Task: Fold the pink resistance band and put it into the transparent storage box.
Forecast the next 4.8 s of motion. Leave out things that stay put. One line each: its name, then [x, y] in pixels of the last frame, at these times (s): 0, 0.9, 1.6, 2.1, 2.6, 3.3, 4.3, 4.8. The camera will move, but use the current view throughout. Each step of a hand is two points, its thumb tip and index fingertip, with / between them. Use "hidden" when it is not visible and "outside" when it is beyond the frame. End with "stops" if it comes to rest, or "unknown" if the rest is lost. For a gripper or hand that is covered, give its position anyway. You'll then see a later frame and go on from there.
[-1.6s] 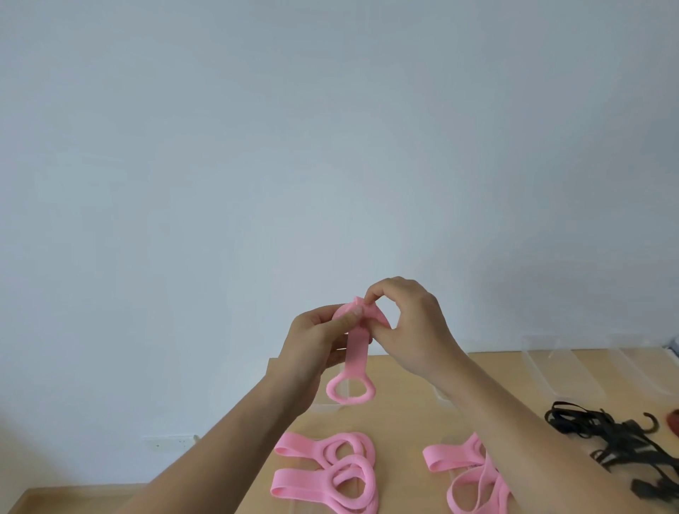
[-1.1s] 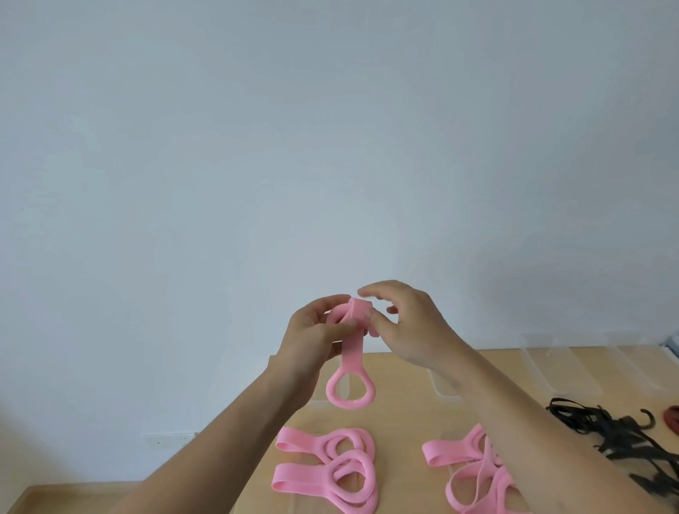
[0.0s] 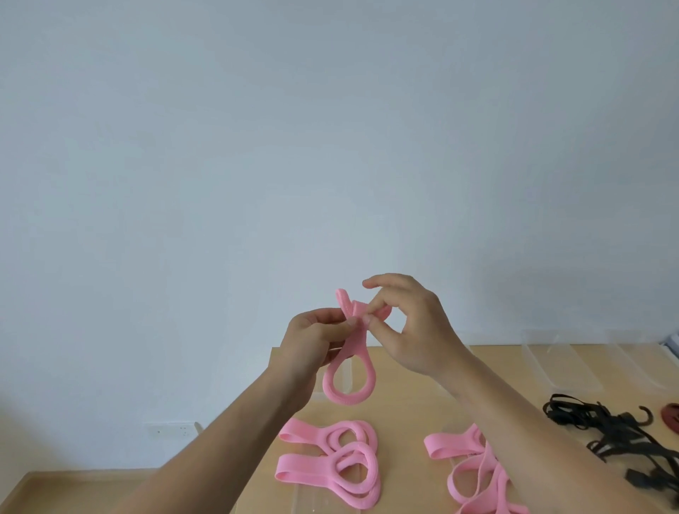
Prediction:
pink resistance band: [354, 341] [344, 338] [318, 366] [323, 356] [321, 356] [324, 359] [336, 366] [336, 366]
pink resistance band: [330, 473] [330, 473] [330, 473] [330, 473] [330, 473] [330, 473] [333, 468] [353, 370]
left hand: [357, 320]/[365, 322] [335, 335]/[347, 328] [305, 362]/[320, 352] [318, 328]/[327, 334] [300, 368]/[299, 365] [303, 370]/[301, 365] [330, 447]/[330, 428] [360, 346]/[354, 364]
right hand: [369, 314]/[367, 312] [352, 322]/[343, 310] [305, 405]/[308, 363] [321, 359]/[323, 341] [333, 353]/[327, 348] [325, 355]/[321, 355] [360, 430]/[359, 426] [373, 309]/[367, 312]

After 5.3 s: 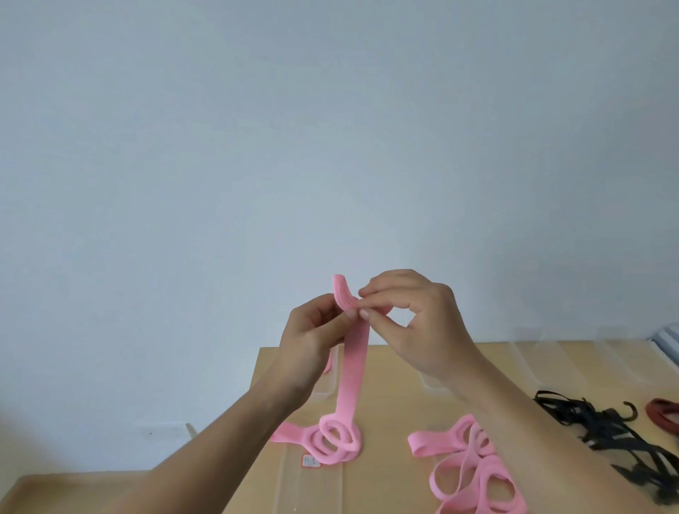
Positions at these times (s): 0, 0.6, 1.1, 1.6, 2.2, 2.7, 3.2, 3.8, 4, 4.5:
pink resistance band: [354, 355] [350, 341] [344, 378] [342, 359] [331, 370] [339, 363] [339, 351] [334, 359] [338, 349] [331, 361]
left hand: [353, 309]/[371, 306] [348, 314]/[354, 308] [350, 331]/[358, 324] [338, 334]/[352, 327] [336, 337]/[331, 307] [339, 330]/[334, 305] [339, 337]/[335, 294] [337, 332]/[334, 294] [335, 334]/[326, 288] [338, 325]/[343, 336]
right hand: [369, 308]/[361, 303] [355, 304]/[357, 308] [355, 318]/[355, 322] [352, 327]/[341, 324] [347, 320]/[341, 317] [355, 319]/[338, 312] [355, 326]/[345, 317] [362, 321]/[354, 300] [347, 320]/[337, 316] [347, 318]/[345, 311]

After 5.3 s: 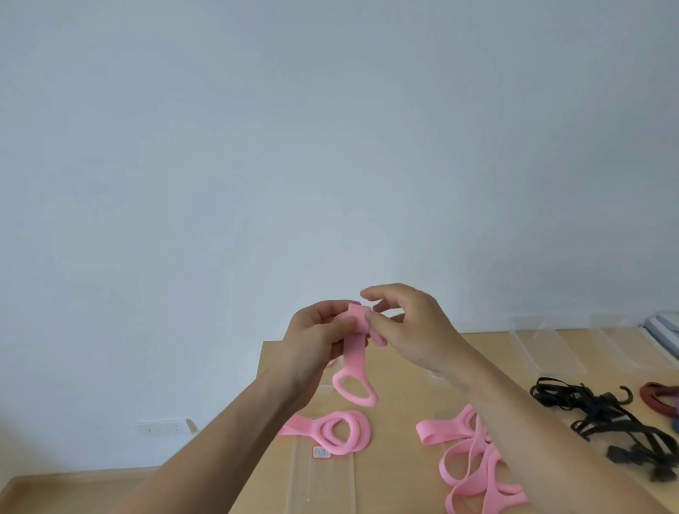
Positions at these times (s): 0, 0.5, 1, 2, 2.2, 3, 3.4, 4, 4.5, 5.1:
pink resistance band: [355, 350] [342, 353] [343, 351] [313, 346] [299, 347] [299, 353] [311, 342] [322, 340] [319, 346] [313, 355]
left hand: [353, 323]/[371, 316] [349, 316]/[342, 309] [347, 330]/[338, 301] [314, 327]/[323, 343] [305, 321]/[323, 332] [300, 342]/[311, 355] [310, 333]/[317, 352] [316, 317]/[334, 335] [320, 348]/[327, 340] [309, 358]/[313, 342]
right hand: [369, 313]/[359, 300] [357, 318]/[354, 308] [358, 319]/[351, 312] [324, 330]/[325, 322] [317, 334]/[314, 325] [307, 342]/[306, 340] [317, 329]/[323, 331] [331, 341]/[323, 326] [318, 351]/[319, 340] [316, 362]/[314, 342]

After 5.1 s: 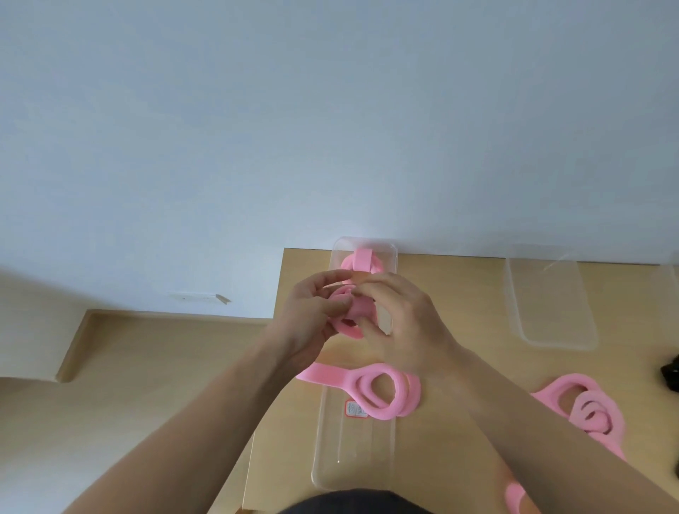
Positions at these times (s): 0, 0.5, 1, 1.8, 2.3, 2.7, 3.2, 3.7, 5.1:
pink resistance band: [353, 311] [367, 291] [354, 290] [366, 314] stops
pink resistance band: [360, 386] [360, 386] [360, 386] [370, 386] [398, 431] outside outside outside [555, 493]
left hand: [346, 306]/[353, 281] [348, 277]/[348, 269] [333, 292]/[324, 275] [354, 385]/[359, 366] [404, 379]/[411, 378] outside unknown
right hand: [357, 317]/[354, 287] [370, 306]/[371, 279] [357, 310]/[361, 290] [391, 387]/[400, 386] [506, 401]/[485, 408] outside unknown

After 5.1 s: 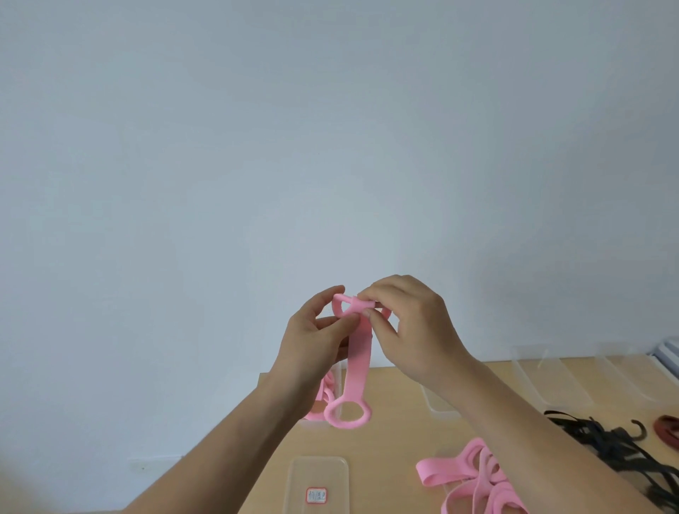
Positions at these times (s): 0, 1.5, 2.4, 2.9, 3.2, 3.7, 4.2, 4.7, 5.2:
pink resistance band: [359, 355] [357, 373] [365, 377] [357, 367] [357, 363] [354, 363] [357, 353] [358, 355] [351, 360]
left hand: [355, 316]/[346, 291] [365, 331]/[369, 344] [368, 348]/[366, 325] [361, 339]/[341, 309] [363, 329]/[348, 312] [360, 347]/[336, 306] [359, 339]/[361, 349] [353, 321]/[373, 340] [346, 338]/[352, 336]
right hand: [371, 305]/[360, 301] [376, 324]/[372, 324] [377, 326]/[366, 307] [372, 331]/[370, 322] [370, 331]/[366, 322] [364, 336]/[353, 326] [367, 332]/[360, 322] [365, 335]/[360, 331] [359, 339]/[347, 329]

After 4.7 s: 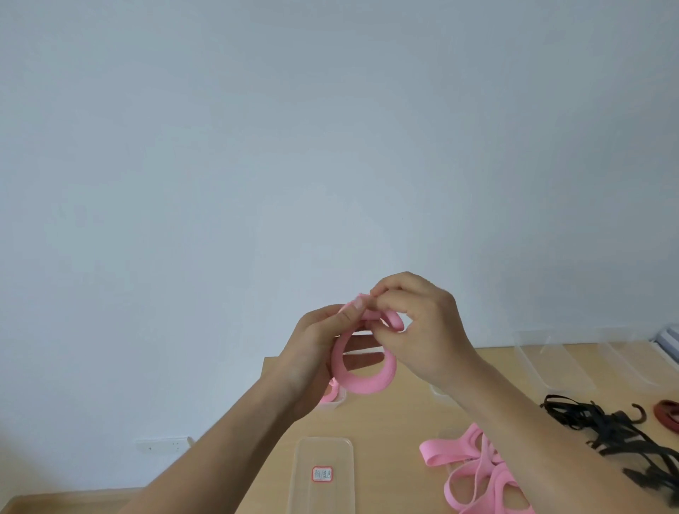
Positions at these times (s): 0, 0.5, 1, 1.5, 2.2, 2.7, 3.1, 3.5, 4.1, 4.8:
pink resistance band: [366, 337] [359, 343] [330, 379] [292, 415] [313, 387] [314, 391] [316, 390] stops
pink resistance band: [499, 493] [499, 493] [499, 493] [499, 493] [499, 493] [499, 493] [499, 493] [499, 493] [507, 501] [614, 459]
left hand: [362, 303]/[382, 322] [355, 320]/[360, 319] [336, 383]/[338, 360] [293, 425]/[303, 399] [304, 401]/[292, 378] [305, 405]/[294, 381] [302, 405]/[293, 377] [321, 432]/[318, 401] [449, 500]/[440, 465] [510, 463]/[501, 449]
right hand: [374, 317]/[369, 313] [368, 322]/[356, 311] [350, 377]/[337, 375] [303, 429]/[294, 411] [315, 387]/[305, 381] [323, 387]/[313, 386] [319, 395]/[316, 392] [354, 439]/[356, 416] [527, 499]/[527, 486] [531, 412]/[529, 395]

